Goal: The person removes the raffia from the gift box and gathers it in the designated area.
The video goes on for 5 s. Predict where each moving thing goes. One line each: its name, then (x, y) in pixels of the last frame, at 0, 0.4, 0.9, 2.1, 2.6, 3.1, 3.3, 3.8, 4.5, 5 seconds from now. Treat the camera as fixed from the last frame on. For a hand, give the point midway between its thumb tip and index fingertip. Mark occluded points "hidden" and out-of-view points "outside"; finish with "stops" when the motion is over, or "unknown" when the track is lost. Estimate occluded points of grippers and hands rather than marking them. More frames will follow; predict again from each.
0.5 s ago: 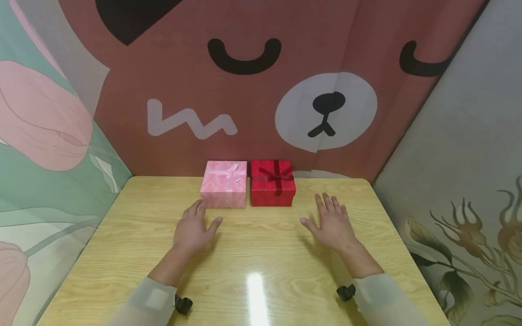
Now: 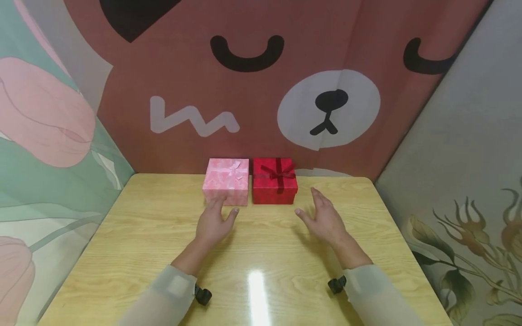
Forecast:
red gift box lid with ribbon bow: (275, 172) (275, 172) (275, 172) (274, 171) (277, 174) (277, 179) (277, 181) (276, 189) (275, 197) (275, 204)
red gift box base: (274, 198) (274, 198) (274, 198) (274, 198) (276, 202) (276, 207) (276, 210) (276, 218) (275, 227) (275, 234)
left hand: (234, 201) (247, 199) (256, 195) (260, 192) (259, 194) (260, 199) (259, 202) (257, 209) (255, 218) (254, 227)
right hand: (307, 199) (303, 196) (299, 192) (292, 189) (294, 192) (296, 198) (297, 201) (299, 208) (300, 217) (300, 225)

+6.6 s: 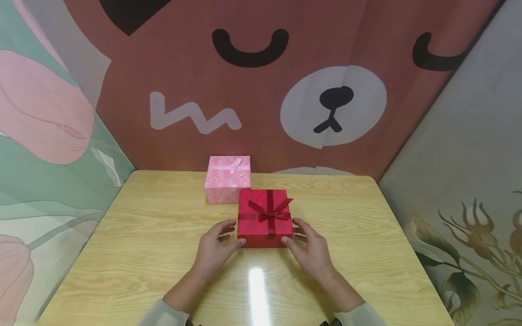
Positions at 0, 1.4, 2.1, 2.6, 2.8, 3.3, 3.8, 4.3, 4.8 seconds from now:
red gift box lid with ribbon bow: (264, 211) (264, 210) (260, 200) (251, 199) (246, 199) (233, 196) (216, 194) (200, 193) (189, 194)
left hand: (242, 232) (247, 224) (241, 214) (230, 215) (225, 215) (211, 212) (196, 210) (179, 210) (166, 211)
right hand: (289, 229) (284, 223) (282, 213) (274, 214) (269, 215) (256, 211) (244, 211) (226, 211) (213, 213)

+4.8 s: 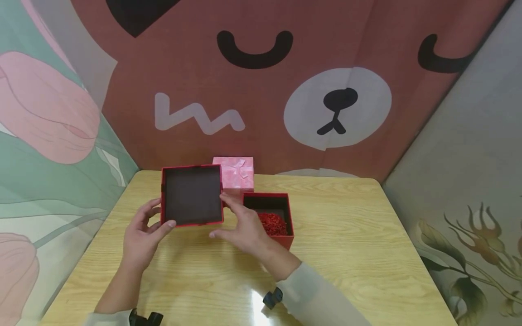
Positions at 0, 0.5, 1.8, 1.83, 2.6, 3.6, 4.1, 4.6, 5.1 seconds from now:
red gift box lid with ribbon bow: (193, 195) (182, 198) (180, 205) (180, 205) (183, 209) stops
left hand: (169, 211) (158, 214) (160, 214) (161, 214) (165, 219) (162, 220) (160, 216) (172, 211) (188, 210)
right hand: (215, 214) (206, 211) (201, 215) (202, 215) (202, 218) (201, 221) (202, 219) (201, 216) (214, 208)

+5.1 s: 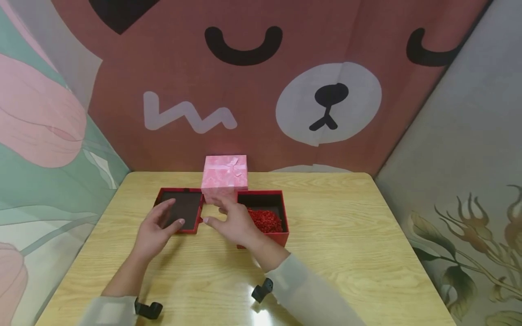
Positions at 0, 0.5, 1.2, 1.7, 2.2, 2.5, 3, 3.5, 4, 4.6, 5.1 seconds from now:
bunch of red raffia: (263, 220) (263, 220) (263, 220) (263, 220) (263, 220) (263, 220) (242, 219) (242, 220) (243, 221) (244, 218) (248, 214)
left hand: (182, 211) (200, 210) (227, 215) (241, 219) stops
right hand: (208, 207) (228, 205) (248, 209) (248, 214) (247, 215) (246, 216) (244, 218) (241, 225) (246, 229) (247, 225) (249, 215)

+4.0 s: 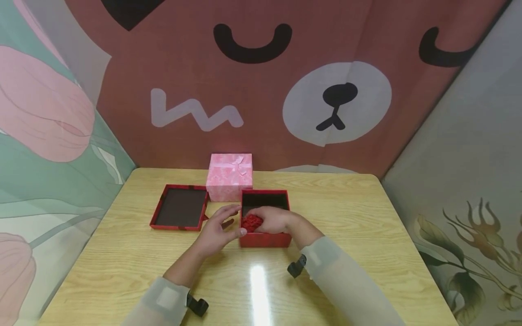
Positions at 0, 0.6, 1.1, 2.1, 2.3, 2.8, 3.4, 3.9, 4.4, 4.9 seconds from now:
bunch of red raffia: (252, 222) (254, 219) (259, 217) (275, 209) (282, 209) (299, 206) (319, 213) (333, 221) (336, 226) (336, 227)
right hand: (251, 228) (252, 224) (254, 214) (274, 199) (280, 198) (297, 197) (319, 204) (336, 211) stops

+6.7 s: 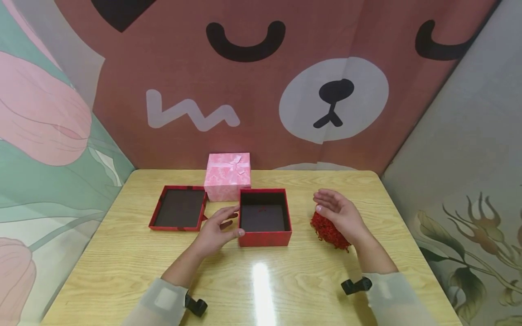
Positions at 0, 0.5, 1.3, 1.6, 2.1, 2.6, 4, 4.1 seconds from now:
red gift box base: (265, 217) (265, 217) (264, 217) (264, 217) (272, 217) (278, 214) (284, 193) (284, 191)
left hand: (244, 219) (244, 219) (245, 219) (245, 219) (252, 218) (260, 214) (267, 192) (267, 189)
right hand: (319, 199) (299, 209) (287, 218) (287, 218) (293, 218) (300, 214) (305, 191) (305, 190)

